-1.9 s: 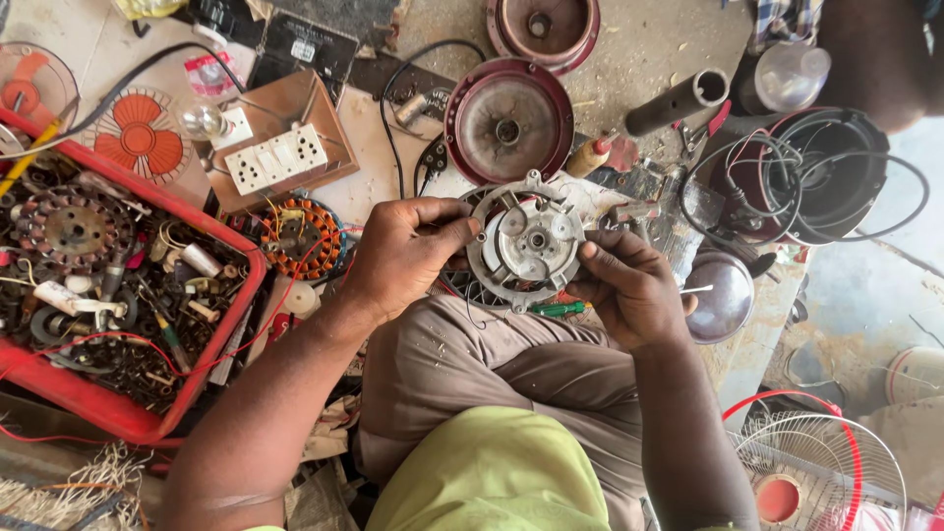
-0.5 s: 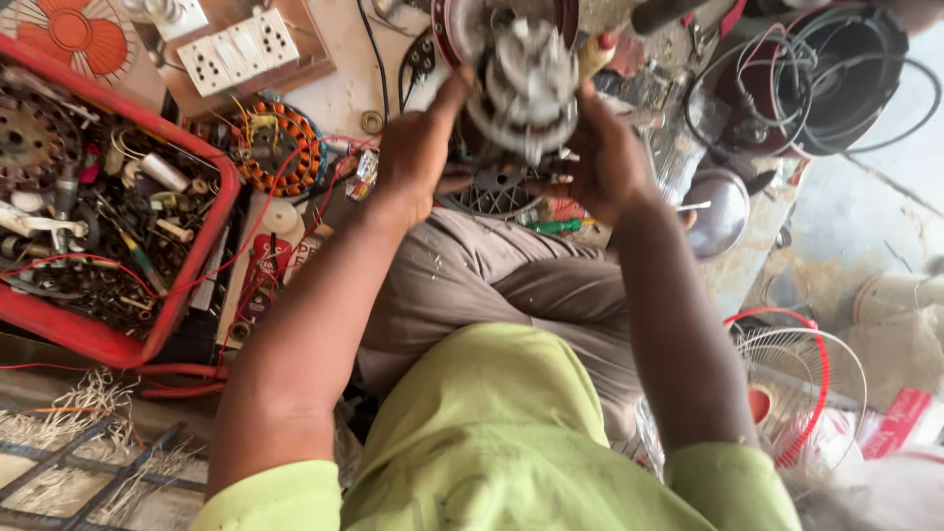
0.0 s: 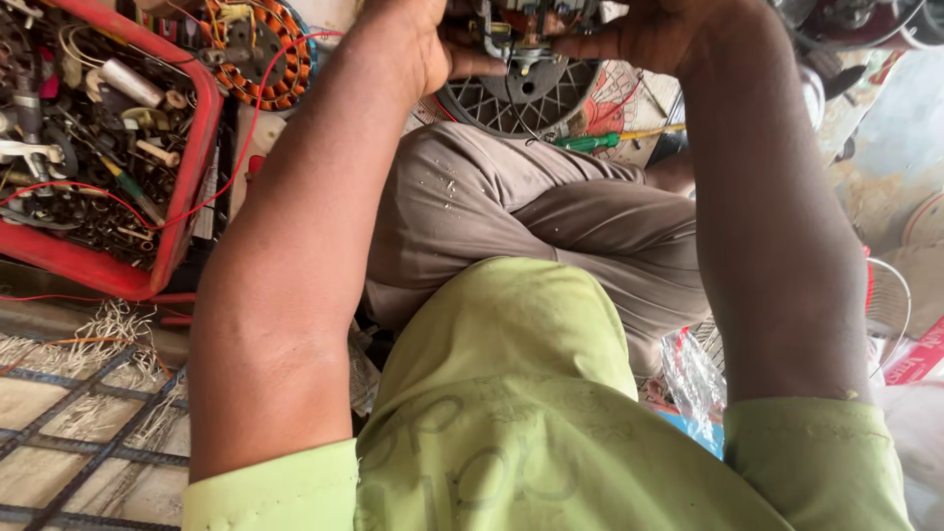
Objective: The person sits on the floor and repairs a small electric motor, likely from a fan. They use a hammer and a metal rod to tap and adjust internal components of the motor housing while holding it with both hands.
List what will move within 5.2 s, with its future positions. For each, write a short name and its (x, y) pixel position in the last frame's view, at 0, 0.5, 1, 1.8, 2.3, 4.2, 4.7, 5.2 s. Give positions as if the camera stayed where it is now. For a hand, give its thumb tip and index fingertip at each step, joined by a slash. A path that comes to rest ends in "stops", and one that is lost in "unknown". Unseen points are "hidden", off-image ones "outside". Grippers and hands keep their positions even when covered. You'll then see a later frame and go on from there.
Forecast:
silver electric motor: outside outside outside (554, 26) (548, 9) stops
red-handled pliers: hidden hidden hidden hidden hidden hidden (627, 258) (633, 144)
metal-handled hammer: (705, 8) (705, 8) (705, 8) (705, 8) (729, 60) (705, 84) (704, 74) (704, 74)

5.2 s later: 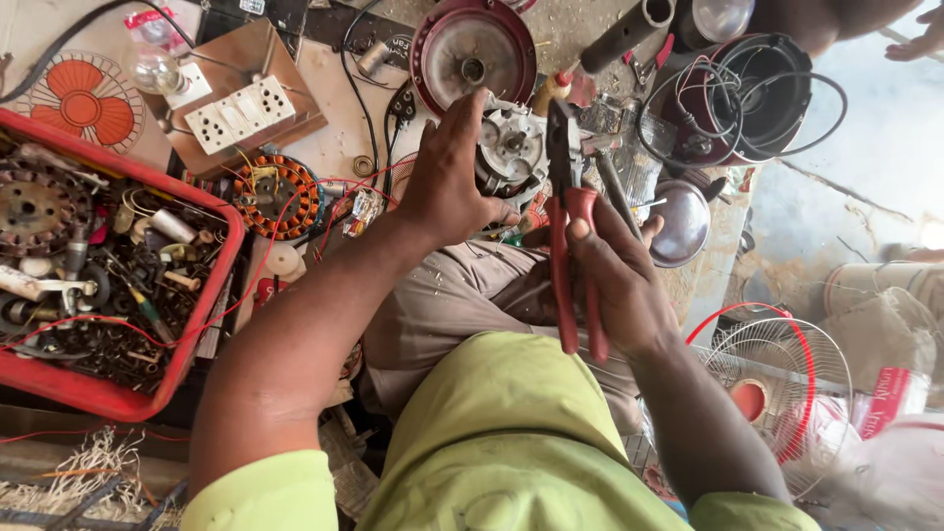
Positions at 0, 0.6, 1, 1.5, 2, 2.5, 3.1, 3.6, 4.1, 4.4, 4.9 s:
red-handled pliers: (572, 214) (565, 197) (566, 196) (593, 261) (600, 347) stops
long brass-headed bolt: hidden hidden hidden hidden hidden hidden hidden (552, 155) (563, 149) (548, 142) (531, 147)
left hand: (512, 214)/(475, 87) (507, 204)/(480, 85) (509, 200)/(478, 77) (510, 203)/(460, 69) (504, 228)/(468, 92) (500, 233)/(459, 99) (496, 222)/(457, 89) stops
right hand: (580, 229)/(561, 201) (559, 216)/(538, 206) (551, 232)/(537, 207) (602, 278)/(581, 265) (575, 238)/(580, 240) (510, 152)/(516, 154) (513, 147)/(516, 151) (564, 151)/(558, 151) (605, 150)/(595, 150) (574, 135)/(566, 140) (535, 151)/(535, 142)

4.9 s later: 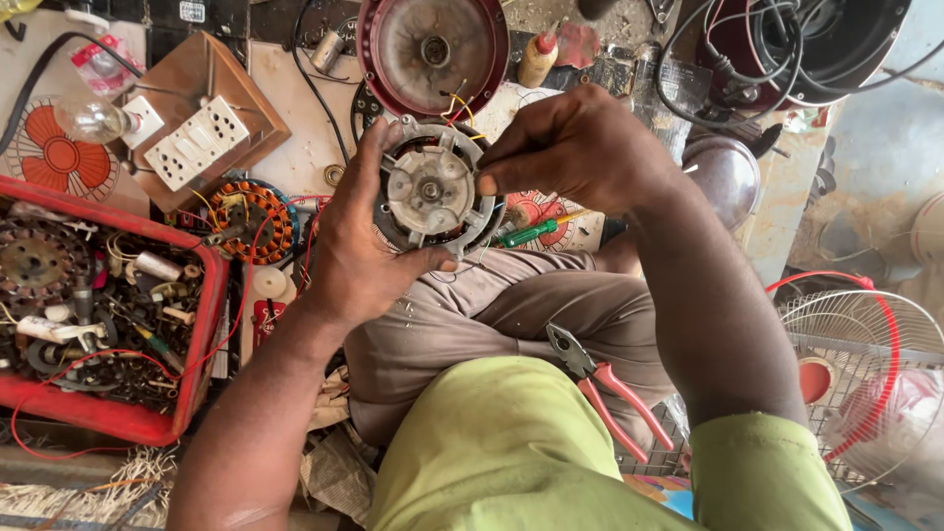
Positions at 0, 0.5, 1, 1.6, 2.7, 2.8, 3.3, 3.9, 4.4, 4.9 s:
silver electric motor: (432, 189) (424, 188) (418, 191) (423, 184) (420, 193) (419, 191) (419, 191) (411, 195) (409, 194) (416, 190)
long brass-headed bolt: (478, 174) (468, 169) (463, 180) (469, 173) (468, 190) (464, 189) (468, 182) stops
left hand: (452, 258)/(377, 118) (437, 258)/(387, 120) (437, 261)/(386, 121) (435, 256)/(391, 113) (429, 268)/(388, 120) (430, 269)/(390, 121) (432, 262)/(394, 122) (425, 268)/(394, 128) (425, 263)/(391, 135) (427, 261)/(390, 121)
right hand: (481, 181)/(484, 165) (539, 155)/(536, 130) (468, 190)/(457, 161) (491, 153)/(478, 123) (492, 194)/(486, 165) (476, 206)/(469, 177) (469, 191)/(479, 163) (472, 191)/(456, 170) (459, 203)/(467, 180) (470, 197)/(462, 169)

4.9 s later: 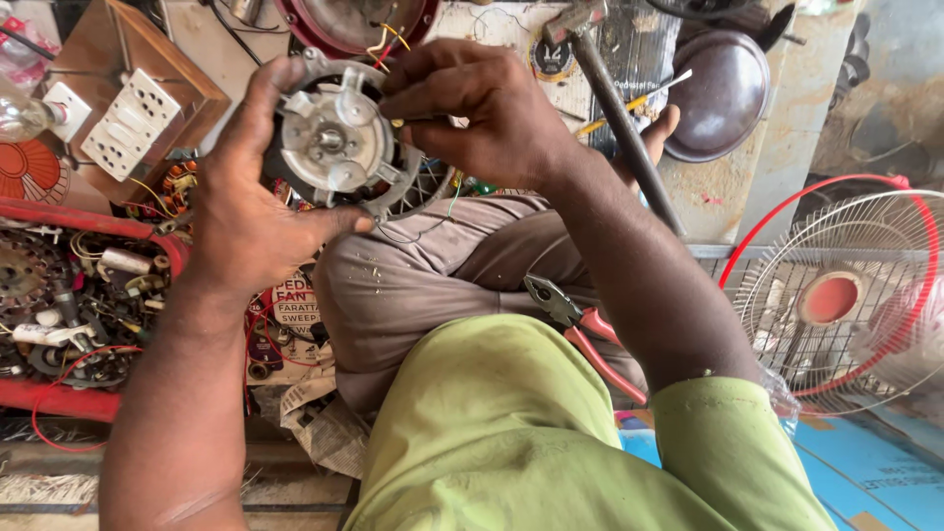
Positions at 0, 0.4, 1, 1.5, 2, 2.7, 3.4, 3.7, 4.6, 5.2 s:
silver electric motor: (342, 139) (345, 132) (356, 125) (365, 122) (364, 124) (363, 120) (362, 119) (361, 122) (350, 127) (349, 129)
long brass-headed bolt: (395, 121) (403, 118) (413, 111) (420, 108) (417, 105) (413, 103) (413, 100) (411, 103) (399, 108) (402, 112)
left hand: (376, 218)/(288, 58) (380, 214)/(294, 55) (381, 208)/(299, 46) (385, 206)/(339, 67) (387, 209)/(335, 60) (384, 208)/(333, 59) (386, 203)/(326, 64) (384, 207)/(318, 71) stops
right hand: (410, 139)/(393, 107) (412, 146)/(407, 99) (423, 150)/(396, 78) (422, 148)/(393, 88) (421, 145)/(392, 90) (417, 132)/(386, 81) (415, 126)/(387, 78) (420, 117)/(404, 87) (409, 129)/(402, 93) (410, 138)/(402, 105)

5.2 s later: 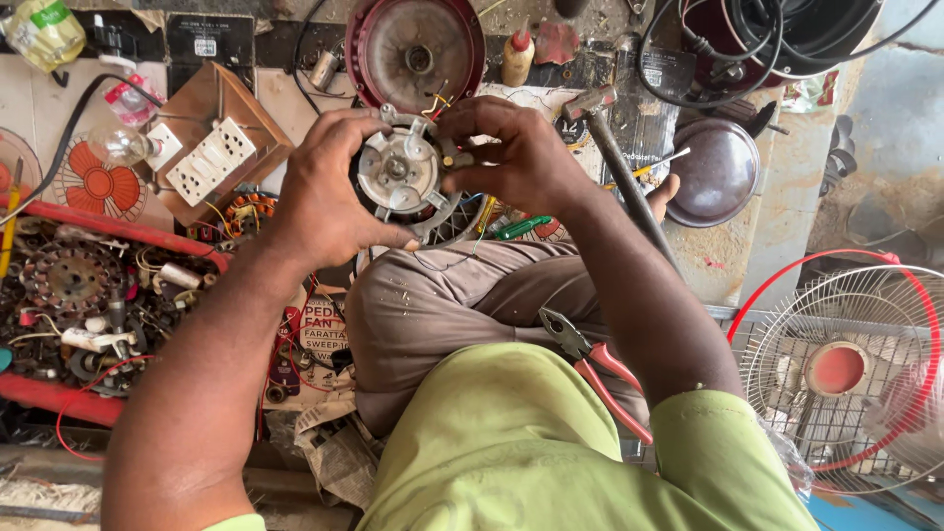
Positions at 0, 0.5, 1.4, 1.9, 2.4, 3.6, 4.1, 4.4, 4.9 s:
silver electric motor: (403, 171) (406, 161) (378, 127) (371, 132) (368, 132) (369, 138) (356, 140) (361, 139) (383, 165)
long brass-headed bolt: (447, 161) (448, 152) hidden hidden hidden hidden hidden hidden (410, 143)
left hand: (412, 242)/(383, 126) (415, 235)/(381, 114) (363, 151)/(348, 68) (342, 139)/(342, 74) (338, 140)/(339, 77) (340, 140)/(338, 74) (322, 140)/(327, 80) (337, 153)/(333, 80) (410, 230)/(362, 129)
right hand: (452, 181)/(448, 155) (452, 166)/(443, 143) (395, 75)/(383, 67) (377, 66)/(366, 68) (373, 64)/(368, 59) (369, 70)/(371, 95) (339, 70)/(338, 75) (356, 77)/(345, 75) (414, 148)/(405, 133)

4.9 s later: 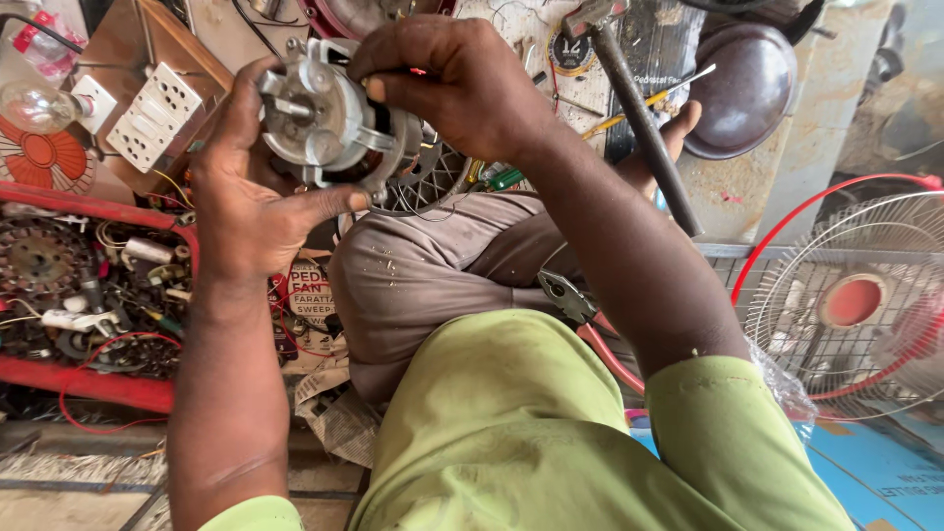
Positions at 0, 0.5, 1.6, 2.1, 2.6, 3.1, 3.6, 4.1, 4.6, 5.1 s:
silver electric motor: (336, 118) (375, 130) (395, 131) (386, 140) (371, 150) (370, 155) (350, 132) (418, 110) (417, 99) (423, 92)
long brass-headed bolt: (369, 86) (432, 106) (441, 111) (442, 120) hidden hidden hidden hidden hidden hidden
long metal bolt: hidden hidden hidden hidden hidden hidden hidden (439, 66) (311, 114) (326, 102)
left hand: (379, 196)/(302, 73) (405, 204)/(332, 66) (418, 179)/(358, 66) (404, 187)/(353, 73) (389, 198)/(339, 90) (372, 198)/(316, 89) (348, 96)/(344, 68) (348, 141)/(359, 110) (356, 106)/(375, 115) (359, 99)/(374, 108)
right hand: (374, 91)/(360, 72) (438, 115)/(424, 95) (449, 130)/(434, 102) (443, 143)/(438, 111) (472, 105)/(465, 71) (538, 78)/(520, 72) (532, 41)/(524, 32) (512, 51)/(503, 9) (339, 100)/(295, 84) (354, 91)/(319, 74)

